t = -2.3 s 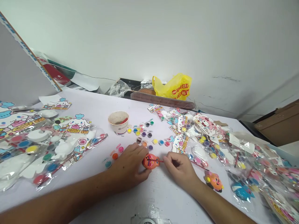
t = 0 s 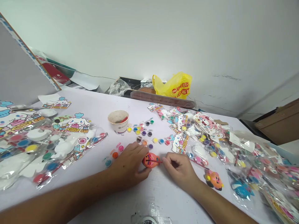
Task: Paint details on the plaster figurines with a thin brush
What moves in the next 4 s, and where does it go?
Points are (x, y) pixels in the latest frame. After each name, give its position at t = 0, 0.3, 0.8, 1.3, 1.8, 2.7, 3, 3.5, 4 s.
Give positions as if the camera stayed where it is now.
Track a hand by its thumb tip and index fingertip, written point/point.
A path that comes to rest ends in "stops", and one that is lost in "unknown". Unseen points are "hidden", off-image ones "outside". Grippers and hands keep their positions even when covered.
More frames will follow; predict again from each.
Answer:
thin red paintbrush: (159, 161) (159, 161) (163, 155) (165, 157) (167, 159) stops
right hand: (162, 159)/(174, 170) (162, 158)/(173, 169) (168, 151)/(177, 164) (170, 153)/(179, 164) (173, 156)/(183, 165) (167, 153)/(178, 163) stops

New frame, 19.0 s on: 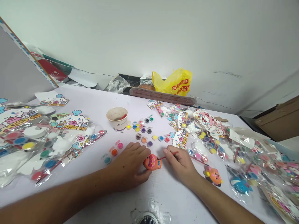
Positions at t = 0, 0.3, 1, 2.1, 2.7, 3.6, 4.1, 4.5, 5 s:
thin red paintbrush: (166, 157) (168, 153) (168, 153) (171, 153) (169, 155) stops

